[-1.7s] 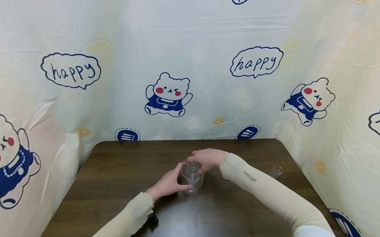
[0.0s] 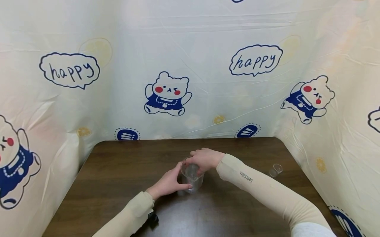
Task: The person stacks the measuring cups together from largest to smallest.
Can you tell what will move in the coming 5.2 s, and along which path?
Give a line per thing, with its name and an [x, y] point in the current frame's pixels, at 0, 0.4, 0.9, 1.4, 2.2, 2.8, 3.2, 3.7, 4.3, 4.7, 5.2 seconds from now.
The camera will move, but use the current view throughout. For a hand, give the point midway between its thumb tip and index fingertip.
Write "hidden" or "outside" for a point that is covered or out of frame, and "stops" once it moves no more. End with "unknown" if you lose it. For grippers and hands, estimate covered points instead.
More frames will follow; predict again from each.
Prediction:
right hand: [186, 173] [186, 170] [188, 167] [202, 161] [223, 157] [243, 159] [258, 161] [271, 163] [274, 167] [272, 169] [273, 170]

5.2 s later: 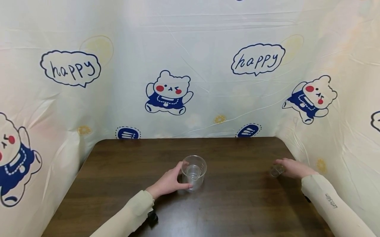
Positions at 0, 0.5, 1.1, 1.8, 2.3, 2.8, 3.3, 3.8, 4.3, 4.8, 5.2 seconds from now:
small clear measuring cup: [277, 170] [277, 170] [278, 171] [270, 171] [268, 168] [265, 167] [259, 167] [251, 166] [245, 165] [237, 162] [231, 162]
right hand: [274, 170] [273, 171] [273, 172] [265, 171] [263, 169] [260, 168] [254, 167] [246, 167] [240, 165] [232, 162] [226, 162]

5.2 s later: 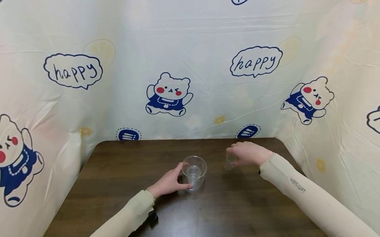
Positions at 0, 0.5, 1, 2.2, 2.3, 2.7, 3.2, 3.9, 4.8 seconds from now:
small clear measuring cup: [230, 162] [224, 161] [217, 160] [200, 160] [199, 161] [196, 164] [194, 169] [194, 172] [193, 173]
right hand: [226, 162] [219, 161] [213, 159] [196, 161] [194, 162] [191, 165] [189, 168] [187, 171] [186, 171]

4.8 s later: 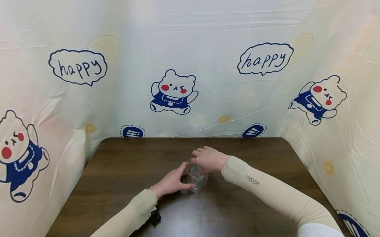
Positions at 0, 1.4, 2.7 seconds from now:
right hand: [190, 170] [206, 161] [223, 163]

